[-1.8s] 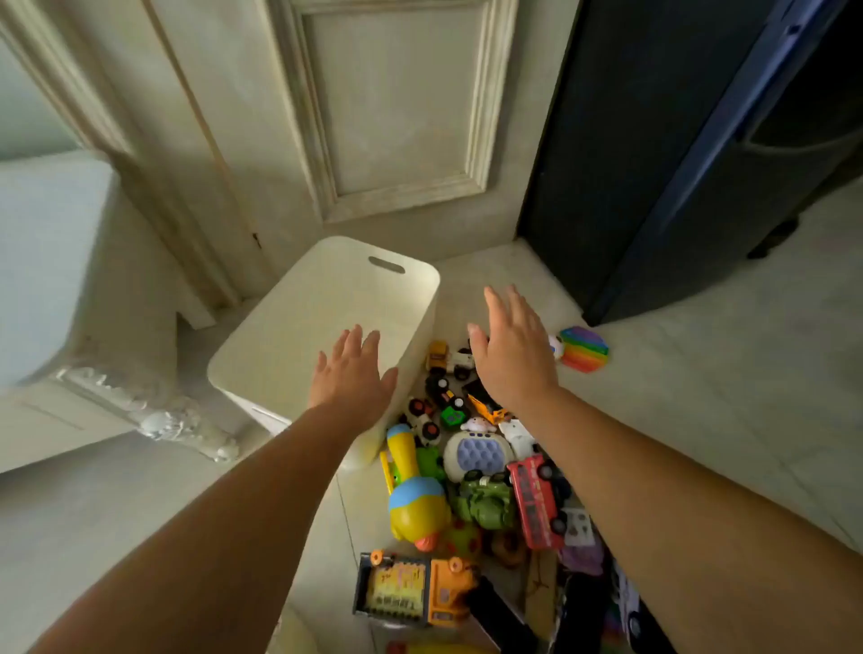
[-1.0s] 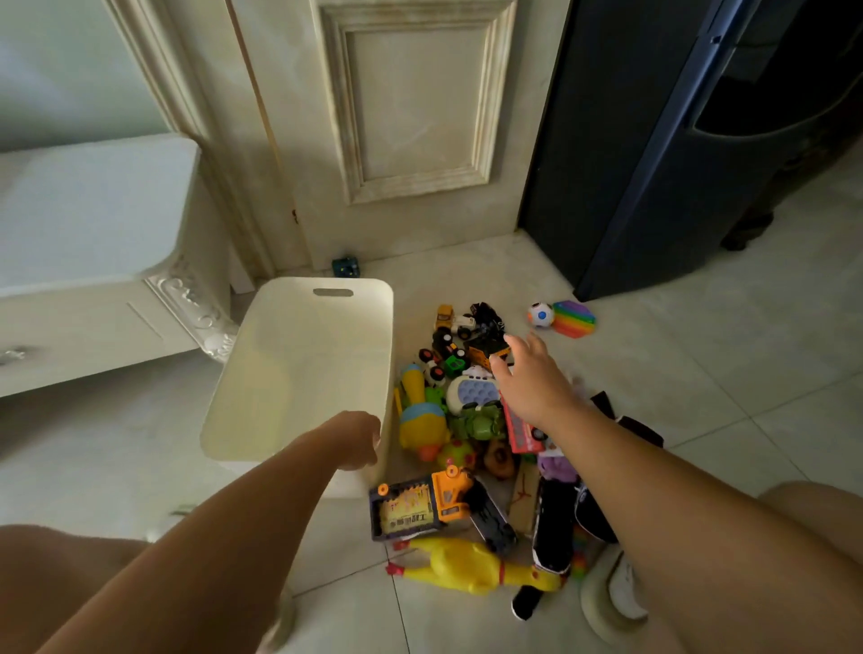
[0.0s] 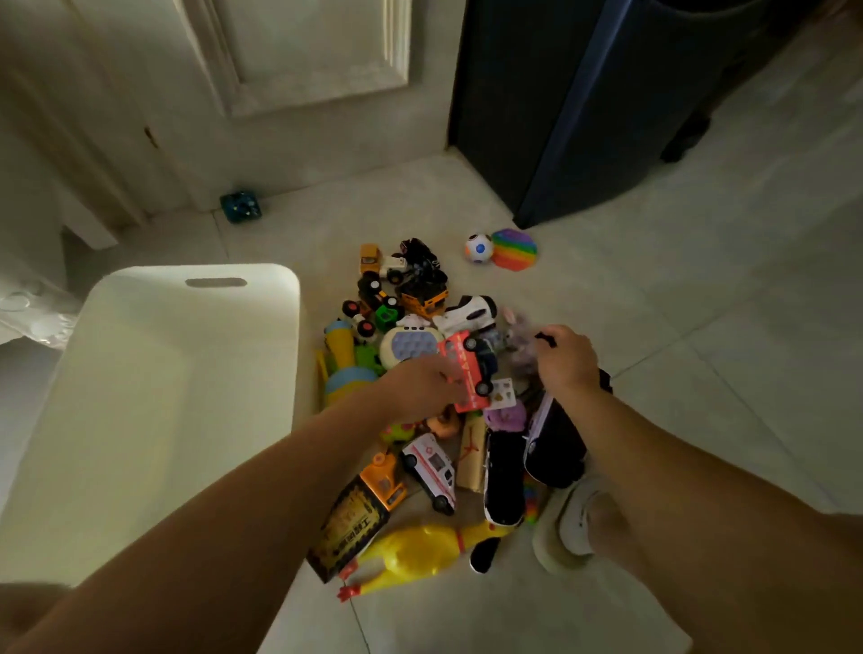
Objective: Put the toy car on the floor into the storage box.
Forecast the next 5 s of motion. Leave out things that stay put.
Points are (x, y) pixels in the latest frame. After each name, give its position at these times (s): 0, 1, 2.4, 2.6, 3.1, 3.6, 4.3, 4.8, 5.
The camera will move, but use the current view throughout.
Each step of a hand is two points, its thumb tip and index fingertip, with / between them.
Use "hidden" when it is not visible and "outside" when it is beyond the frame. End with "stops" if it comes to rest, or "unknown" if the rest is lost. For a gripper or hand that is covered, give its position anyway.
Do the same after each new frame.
large white toy ambulance with colored buttons: (560, 432) (489, 308) (240, 352) (241, 349) (231, 349) stops
red toy double-decker bus: (468, 371) (468, 371) (468, 371) (468, 371) (465, 370) (461, 347) (360, 352) (356, 315) (246, 289)
green toy military truck: (418, 384) (418, 384) (418, 384) (418, 384) (418, 384) (418, 384) (424, 388) (413, 285) (323, 258)
left hand: (468, 390)/(467, 394) (464, 300)/(439, 304) (241, 343)/(236, 355) (216, 328)/(208, 336) (409, 349)/(410, 323) (433, 335)/(413, 337) (376, 342)/(370, 348) (365, 309)/(377, 307) (255, 286)/(279, 278)
right hand: (538, 335)/(543, 331) (493, 294)/(523, 254) (381, 300)/(367, 307) (394, 301)/(382, 309) (449, 371)/(475, 350) (439, 364)/(474, 320) (425, 399)/(418, 364) (420, 302)/(431, 300) (319, 284)/(342, 281)

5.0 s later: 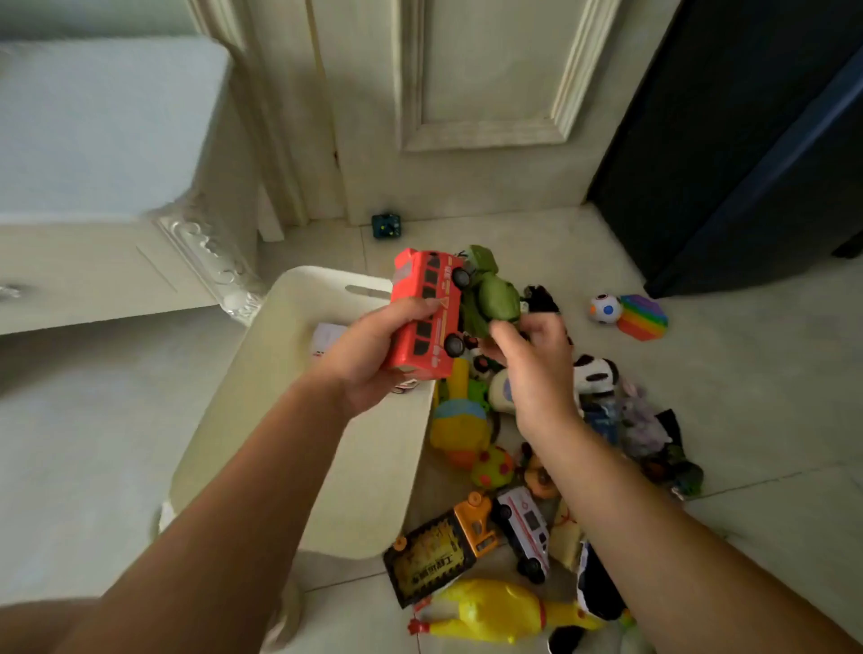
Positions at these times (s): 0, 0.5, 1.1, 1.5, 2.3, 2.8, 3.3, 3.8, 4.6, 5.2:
red toy double-decker bus: (427, 313) (316, 402) (366, 414) stops
green toy military truck: (488, 295) (386, 387) (403, 416) (395, 418) stops
orange toy school bus: (541, 344) (541, 344) (541, 344) (541, 344) (535, 339) (530, 347) (509, 370) (521, 391) (309, 316) (319, 406)
dark blue toy pickup truck: (573, 431) (573, 431) (573, 431) (573, 431) (573, 431) (573, 431) (573, 431) (578, 431) (369, 343) (355, 432)
left hand: (441, 313)/(454, 308) (345, 396)/(330, 396) (366, 404)/(356, 395) (395, 321)/(391, 310) (506, 360)/(504, 349) (533, 330)/(524, 337) (523, 349)/(510, 357) (539, 367)/(526, 374) (325, 290)/(329, 305) (341, 392)/(318, 388)
right hand: (489, 321)/(505, 322) (373, 409)/(403, 413) (388, 436)/(406, 438) (405, 358)/(405, 342) (536, 355)/(547, 334) (561, 352)/(552, 357) (601, 398)/(601, 406) (574, 415)/(587, 397) (381, 316)/(388, 312) (342, 411)/(361, 385)

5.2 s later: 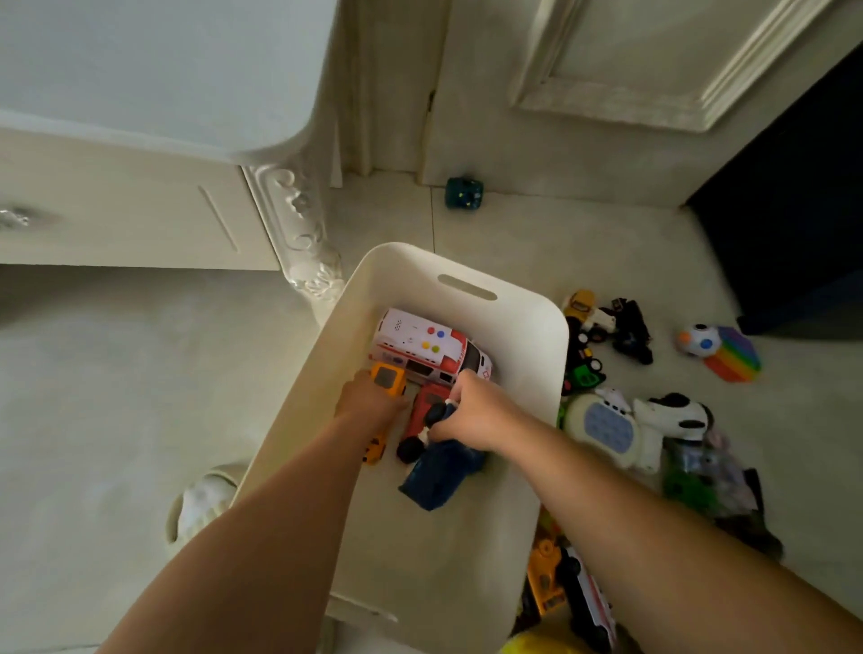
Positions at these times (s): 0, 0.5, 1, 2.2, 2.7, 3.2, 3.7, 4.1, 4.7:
dark blue toy pickup truck: (442, 467) (451, 487) (372, 450) (438, 530) stops
small white toy ambulance: (589, 597) (589, 597) (589, 597) (589, 597) (589, 597) (587, 566) (603, 547) (611, 545) (654, 522)
orange and black toy dump truck: (541, 583) (541, 583) (541, 583) (541, 583) (541, 583) (541, 583) (541, 583) (498, 614) (650, 543)
left hand: (412, 398)/(380, 384) (398, 383)/(401, 385) (342, 423)/(343, 432) (466, 395)/(475, 415) (641, 559)/(631, 544) (570, 560)/(560, 534) (639, 522)/(596, 498) (645, 526)/(603, 491) (653, 461)/(653, 451)
right hand: (424, 434)/(447, 403) (428, 457)/(448, 429) (359, 418)/(382, 390) (597, 372)/(577, 370) (651, 571)/(634, 551) (581, 586)/(601, 549) (657, 534)/(634, 539) (522, 606)/(544, 549) (681, 537)/(715, 471)

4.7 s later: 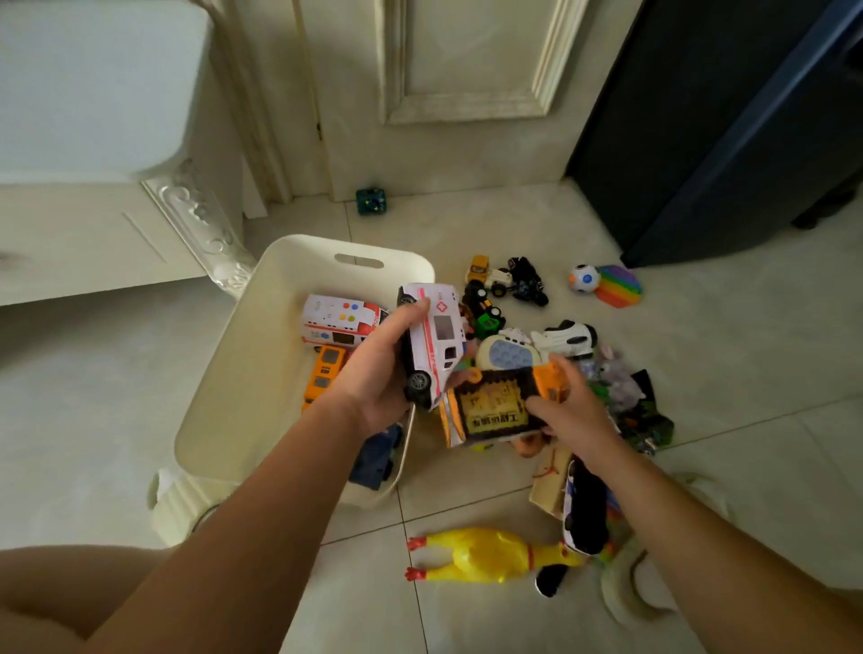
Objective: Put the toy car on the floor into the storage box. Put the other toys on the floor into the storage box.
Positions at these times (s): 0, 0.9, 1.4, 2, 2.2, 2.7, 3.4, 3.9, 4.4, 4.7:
small white toy ambulance: (431, 342) (197, 306) (245, 318) (335, 432) (330, 441) (328, 457) (336, 458) stops
orange and black toy dump truck: (503, 403) (286, 431) (269, 436) (271, 420) (276, 418) (287, 419) (279, 449) (284, 432) stops
white toy police car: (585, 506) (585, 506) (585, 506) (585, 506) (585, 506) (585, 506) (585, 506) (585, 506) (587, 503) (566, 493)
left hand: (426, 307)/(451, 315) (185, 273)/(230, 279) (237, 291)/(272, 300) (295, 368)/(304, 383) (277, 383)/(272, 375) (278, 393)/(279, 374) (299, 385)/(288, 371) (508, 351)/(521, 339) (535, 464)/(530, 451) (562, 462)/(545, 468)
right hand: (525, 394)/(549, 346) (262, 395)/(285, 360) (289, 361)/(291, 363) (313, 412)/(344, 398) (315, 432)/(345, 407) (340, 424)/(341, 421) (339, 391)/(336, 382) (533, 356)/(513, 352) (559, 496)/(597, 476) (559, 474)/(567, 469)

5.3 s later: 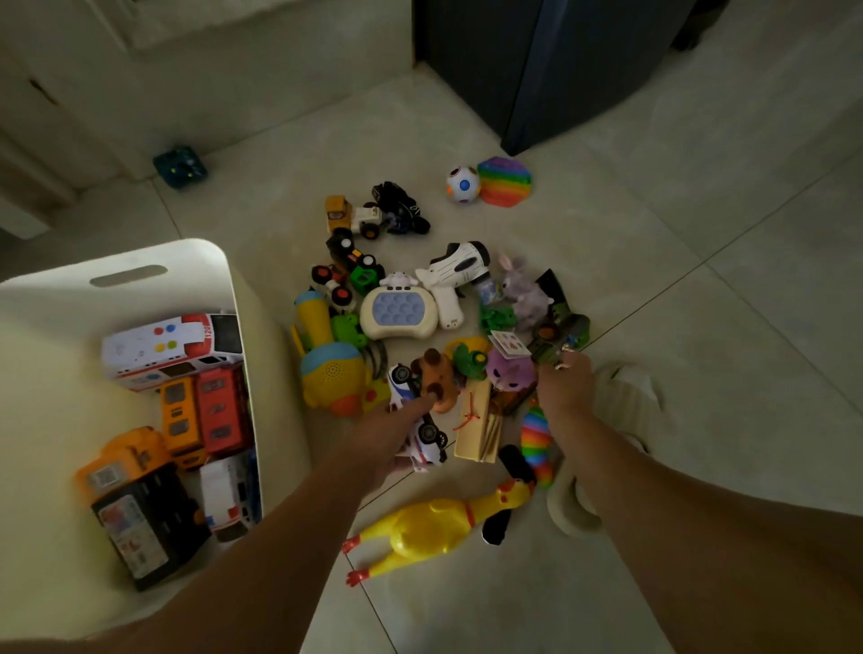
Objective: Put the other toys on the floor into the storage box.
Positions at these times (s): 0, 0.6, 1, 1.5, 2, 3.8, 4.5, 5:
white toy police car: (415, 417) (435, 386) (433, 380) (235, 337) (78, 469) (239, 503) stops
gray, orange and green toy gun: (554, 337) (558, 334) (575, 312) (419, 245) (202, 405) (253, 406) stops
left hand: (438, 400)/(432, 407) (457, 370)/(453, 383) (447, 362)/(447, 372) (225, 325)/(249, 326) (71, 453)/(108, 449) (182, 380)/(190, 361) unknown
right hand: (548, 365)/(557, 361) (520, 340)/(571, 349) (554, 330)/(595, 328) (362, 268)/(426, 246) (143, 401)/(150, 269) (314, 329)/(294, 321) (450, 409)/(444, 370) (419, 388)/(427, 375)

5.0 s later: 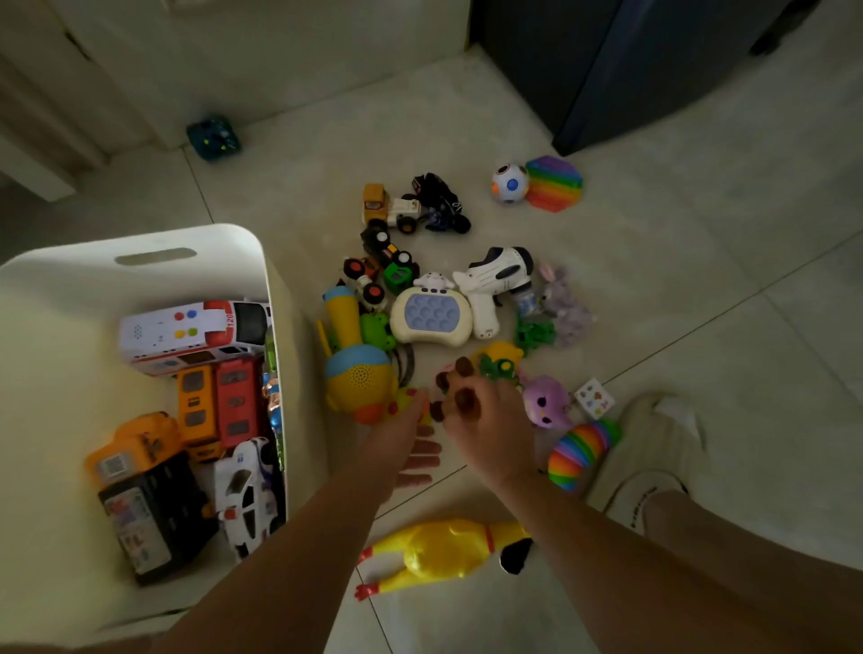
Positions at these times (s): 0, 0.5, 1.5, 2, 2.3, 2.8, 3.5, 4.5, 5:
brown toy dog: (457, 392) (406, 441) (415, 430) (294, 421) (106, 487) (185, 551) (171, 553) (171, 553) hidden
purple round plush toy: (547, 402) (542, 397) (463, 395) (386, 392) (198, 429) (180, 482) (226, 491) (74, 406) (37, 440)
green and yellow toy turtle: (499, 363) (499, 363) (502, 360) (364, 315) (152, 357) (136, 427) (142, 484) (116, 489) (113, 511)
left hand: (430, 391)/(443, 432) (430, 412)/(426, 415) (439, 405)/(431, 405) (306, 390)/(317, 387) (122, 445)/(132, 438) (180, 527)/(184, 523) (123, 512)/(137, 447) (115, 466)/(138, 429) (287, 352)/(325, 333)
right hand: (451, 405)/(460, 390) (526, 388)/(554, 363) (489, 370)/(505, 336) (371, 311)/(378, 288) (165, 353)/(182, 333) (134, 426)/(176, 388) (201, 471)/(176, 437) (127, 382)/(111, 360) (380, 278)/(341, 288)

